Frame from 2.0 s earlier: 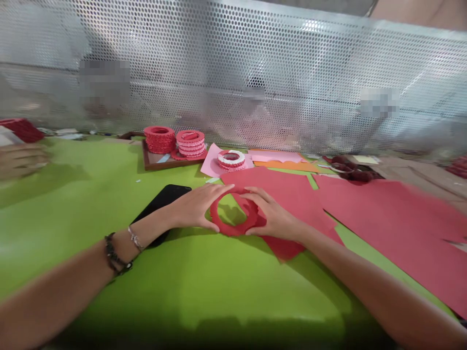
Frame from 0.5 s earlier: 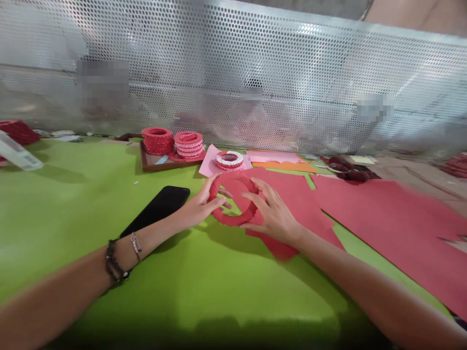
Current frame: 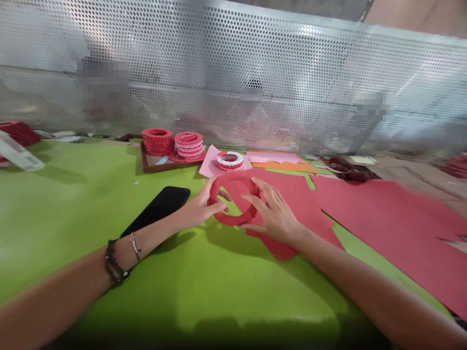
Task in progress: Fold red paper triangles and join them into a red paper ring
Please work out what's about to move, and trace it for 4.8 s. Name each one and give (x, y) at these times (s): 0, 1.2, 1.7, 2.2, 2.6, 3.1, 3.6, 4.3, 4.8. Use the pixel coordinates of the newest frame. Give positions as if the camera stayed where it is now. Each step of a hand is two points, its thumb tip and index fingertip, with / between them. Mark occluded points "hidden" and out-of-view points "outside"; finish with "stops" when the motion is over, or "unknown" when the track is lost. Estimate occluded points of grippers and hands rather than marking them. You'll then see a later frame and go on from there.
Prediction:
red folded paper ring: (234, 199) (236, 207) (236, 207) (236, 200) (227, 207) (236, 220) (246, 210) stops
left hand: (227, 202)/(226, 179) (222, 229)/(226, 186) (224, 231)/(222, 186) (225, 222)/(222, 179) (222, 195)/(224, 183) (230, 207)/(233, 193) (238, 194)/(242, 182) (237, 200)/(239, 190) (239, 200)/(243, 187)
right hand: (239, 226)/(241, 197) (243, 230)/(240, 196) (242, 230)/(241, 199) (242, 225)/(245, 196) (241, 214)/(247, 185) (247, 202)/(245, 195) (258, 193)/(253, 185) (259, 195)/(257, 193) (257, 196)/(256, 193)

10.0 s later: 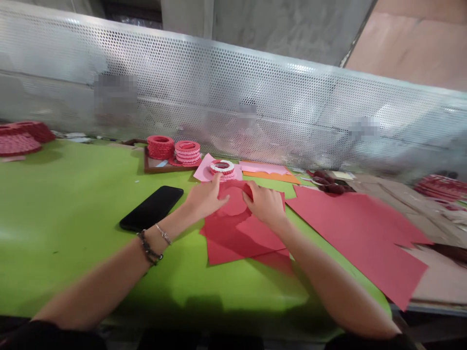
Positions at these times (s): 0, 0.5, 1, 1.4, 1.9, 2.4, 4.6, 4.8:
red folded paper ring: (233, 201) (234, 206) (236, 206) (234, 207) (235, 205) (235, 204) (264, 166) (266, 169)
left hand: (223, 194)/(218, 177) (219, 199)/(221, 190) (220, 200)/(223, 188) (221, 200)/(223, 190) (222, 200)/(223, 188) (223, 199)/(225, 188) (228, 176)/(227, 173) (231, 168)/(231, 164)
right hand: (244, 193)/(247, 189) (241, 196)/(241, 193) (244, 195)/(241, 187) (239, 196)/(239, 193) (242, 195)/(240, 187) (243, 195)/(240, 189) (274, 172)/(276, 175) (276, 173)/(275, 175)

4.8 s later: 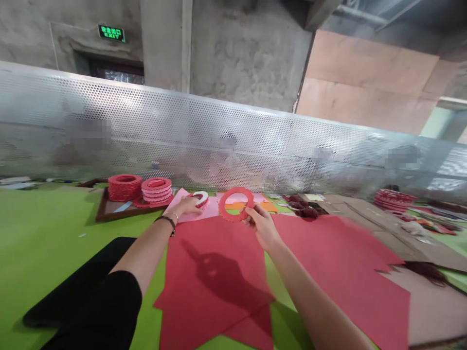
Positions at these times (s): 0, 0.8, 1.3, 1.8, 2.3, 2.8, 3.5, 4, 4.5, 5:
red folded paper ring: (236, 204) (201, 220) (200, 222) (193, 229) (202, 228) (203, 239) (206, 244) (207, 244) (206, 240) (204, 231)
stack of red, pink and white paper rings: (198, 200) (194, 216) (192, 219) (192, 218) (202, 223) (204, 227) (207, 233) stops
left hand: (205, 203)/(205, 198) (183, 217)/(195, 215) (175, 228)/(192, 225) (163, 222)/(177, 233) (179, 221)/(196, 216) (194, 243)/(198, 207) (202, 254)/(198, 212) (203, 242)/(196, 214) (200, 240)/(199, 218) (193, 224)/(196, 217)
right hand: (244, 207)/(246, 209) (189, 254)/(189, 231) (185, 260)/(190, 238) (205, 233)/(209, 207) (216, 221)/(215, 223) (212, 231)/(217, 218) (216, 248)/(215, 215) (211, 242)/(214, 212) (215, 236)/(213, 225) (215, 223)/(214, 222)

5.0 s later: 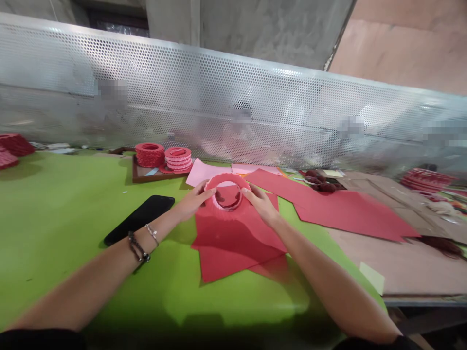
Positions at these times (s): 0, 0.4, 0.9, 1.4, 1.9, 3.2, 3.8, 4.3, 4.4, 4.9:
red folded paper ring: (228, 194) (226, 193) (230, 190) (227, 193) (222, 203) (222, 197) (226, 189) stops
stack of red, pink and white paper rings: (228, 196) (225, 193) (229, 188) (226, 195) (222, 212) stops
left hand: (218, 188)/(219, 183) (210, 177)/(217, 180) (220, 195)/(219, 175) (219, 184)/(220, 185) (222, 208)/(223, 189) (221, 213)/(221, 207) stops
right hand: (239, 188)/(236, 188) (241, 186)/(232, 193) (241, 189)/(243, 185) (238, 191)/(236, 181) (231, 201)/(230, 192) (228, 212)/(226, 208) (229, 208)/(225, 203) (236, 204)/(227, 200) (233, 209)/(225, 200) (229, 208)/(224, 206)

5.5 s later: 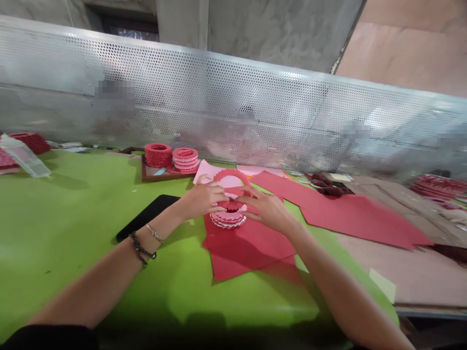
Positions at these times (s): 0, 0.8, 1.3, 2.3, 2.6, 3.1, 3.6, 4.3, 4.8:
red folded paper ring: (231, 190) (230, 189) (230, 192) (229, 187) (231, 187) (231, 187) (230, 192) (231, 199) (230, 199)
left hand: (225, 209)/(227, 203) (227, 211)/(228, 201) (230, 216)/(226, 206) (229, 207)/(226, 200) (230, 208)/(228, 200) (233, 208)/(228, 200) (227, 213)/(225, 205) (228, 216)/(225, 209) (229, 220)/(227, 212)
right hand: (241, 210)/(234, 201) (242, 206)/(235, 201) (238, 209)/(233, 203) (239, 208)/(231, 201) (238, 205)/(233, 202) (238, 205)/(233, 201) (235, 210)/(232, 205) (243, 206)/(236, 203) (238, 213)/(231, 211)

